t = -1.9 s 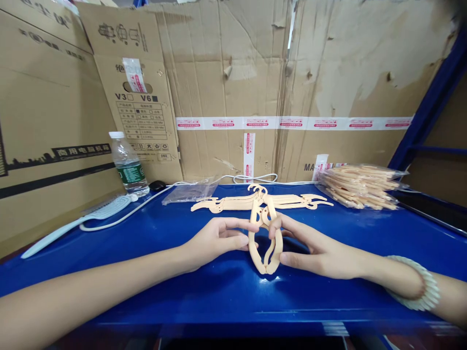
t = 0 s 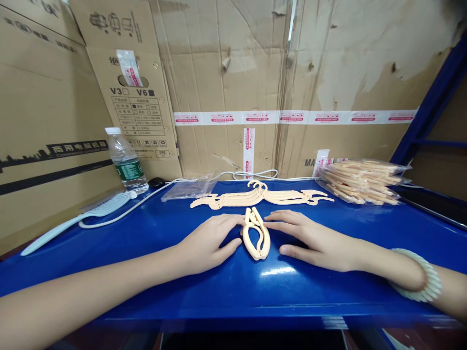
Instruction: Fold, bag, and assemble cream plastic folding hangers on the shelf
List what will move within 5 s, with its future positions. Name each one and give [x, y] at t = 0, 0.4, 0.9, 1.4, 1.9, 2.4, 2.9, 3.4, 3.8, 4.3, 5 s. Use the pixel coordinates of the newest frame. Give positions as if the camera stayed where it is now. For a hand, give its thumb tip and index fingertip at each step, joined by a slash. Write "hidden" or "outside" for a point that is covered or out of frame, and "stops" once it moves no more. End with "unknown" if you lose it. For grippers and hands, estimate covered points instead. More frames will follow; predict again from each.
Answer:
cream plastic folding hanger: [260, 198] [260, 198] [260, 198] [260, 198] [260, 198] [260, 198] [260, 198] [260, 198] [270, 180] [260, 190] [256, 188]

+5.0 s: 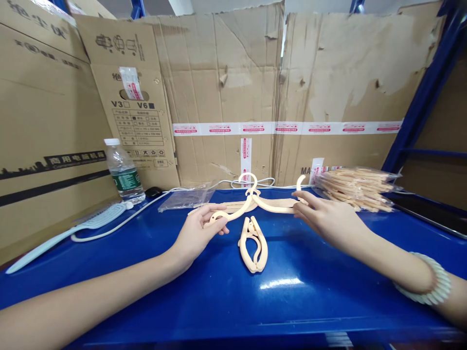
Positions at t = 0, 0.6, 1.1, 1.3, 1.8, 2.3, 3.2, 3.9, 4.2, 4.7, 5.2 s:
cream plastic folding hanger: [253, 245] [253, 245] [253, 245] [253, 245] [253, 245] [253, 245] [251, 241] [247, 236] stops
cream plastic folding hanger: [253, 199] [253, 217] [256, 240] [257, 242] [259, 230] [260, 232] [279, 239] [273, 239] [270, 237] stops
left hand: [230, 217]/[228, 209] [229, 215]/[219, 201] [242, 228]/[238, 222] [243, 233]/[231, 225] [247, 248]/[252, 223] [253, 266]/[260, 225] [247, 287]/[268, 265] [245, 277]/[262, 256] [246, 277]/[263, 256] [245, 276]/[259, 258] [244, 273]/[256, 258]
right hand: [300, 210]/[298, 212] [296, 208]/[290, 201] [286, 242]/[279, 235] [289, 261]/[263, 242] [290, 251]/[266, 223] [289, 256]/[265, 230] [285, 250]/[272, 235] [282, 267]/[268, 235] [282, 266]/[269, 235] [283, 260]/[268, 236] [280, 259]/[269, 238]

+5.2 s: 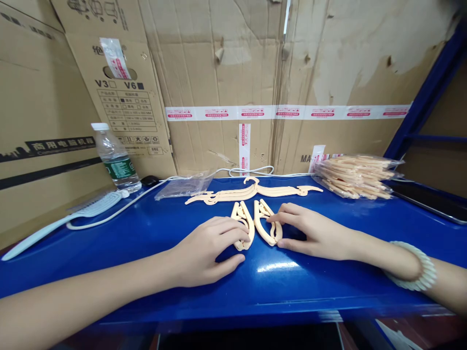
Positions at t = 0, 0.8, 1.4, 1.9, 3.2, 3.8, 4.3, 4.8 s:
cream plastic folding hanger: [254, 191] [254, 191] [254, 191] [254, 191] [256, 193] [256, 192] [260, 182] [258, 184]
left hand: [242, 258]/[253, 244] [237, 244]/[246, 252] [236, 237]/[242, 246] [236, 237]/[242, 247] [234, 230]/[240, 237] [233, 228]/[237, 245] [229, 216]/[234, 218] [223, 205]/[222, 190]
right hand: [278, 244]/[267, 225] [279, 245]/[267, 225] [278, 245]/[267, 228] [280, 244]/[268, 227] [293, 199]/[287, 193] [291, 198]/[291, 199] [295, 190]/[300, 191] [301, 191]/[300, 190]

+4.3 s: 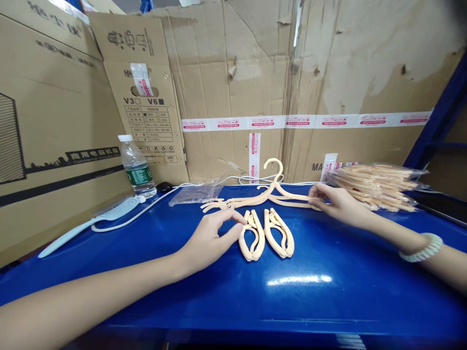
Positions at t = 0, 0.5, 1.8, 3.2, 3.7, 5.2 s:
cream plastic folding hanger: [252, 235] [252, 235] [252, 235] [252, 235] [252, 235] [246, 226]
cream plastic folding hanger: [271, 191] [271, 193] [261, 197] [271, 234] [272, 231] [302, 229]
left hand: [242, 224]/[246, 227] [235, 213]/[234, 198] [243, 217]/[245, 214] [257, 240]/[259, 228] [257, 238]/[258, 224] [264, 298]/[281, 252]
right hand: [308, 200]/[313, 201] [314, 201]/[314, 200] [311, 201]/[304, 185] [302, 267]/[271, 231] [302, 259]/[281, 238] [315, 265]/[290, 227]

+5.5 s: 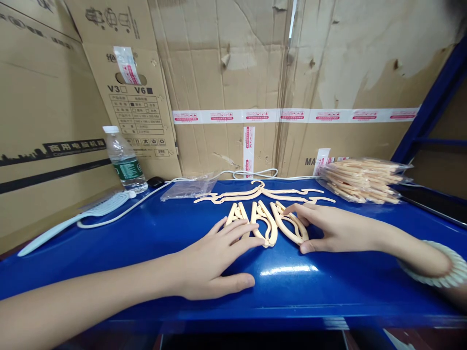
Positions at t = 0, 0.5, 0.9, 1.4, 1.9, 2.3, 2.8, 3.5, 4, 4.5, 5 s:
cream plastic folding hanger: [261, 193] [261, 193] [261, 193] [261, 193] [261, 193] [261, 193] [261, 193] [261, 191] [272, 166] [252, 187] [253, 188]
left hand: [255, 285]/[272, 244] [252, 277]/[265, 241] [233, 208]/[233, 207] [215, 216]/[223, 216] [217, 211]/[225, 212] [212, 217]/[217, 219] [214, 220]/[221, 217] [214, 219]/[221, 216] [219, 210]/[219, 195] [234, 217]/[235, 196] [229, 209]/[228, 196]
right hand: [301, 252]/[284, 219] [295, 251]/[278, 214] [295, 230]/[282, 210] [294, 214]/[286, 203] [303, 191]/[302, 193] [303, 194]/[302, 194] [300, 201]/[294, 201] [298, 200]/[300, 203] [311, 184]/[310, 183] [302, 198]/[298, 198] [317, 194]/[300, 194]

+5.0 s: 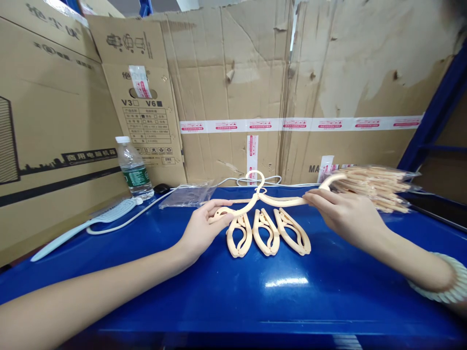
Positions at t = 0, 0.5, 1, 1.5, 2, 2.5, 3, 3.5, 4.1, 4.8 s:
cream plastic folding hanger: [258, 197] [259, 198] [270, 242] [266, 249] [269, 233] [270, 228] [272, 234] [302, 215] [320, 228] [317, 223]
left hand: [235, 217]/[233, 204] [235, 214]/[232, 202] [252, 232]/[249, 227] [253, 234]/[244, 230] [253, 241]/[251, 227] [257, 248]/[264, 227] [259, 254]/[269, 236] [247, 239]/[256, 221] [246, 249]/[265, 240] [264, 305]/[275, 245]
right hand: [322, 203]/[305, 202] [306, 203]/[298, 194] [296, 222]/[299, 216] [297, 259]/[270, 244] [296, 250]/[272, 227] [302, 259]/[274, 223] [305, 267]/[273, 225] [309, 206]/[293, 202] [316, 226]/[311, 221] [303, 281]/[277, 228]

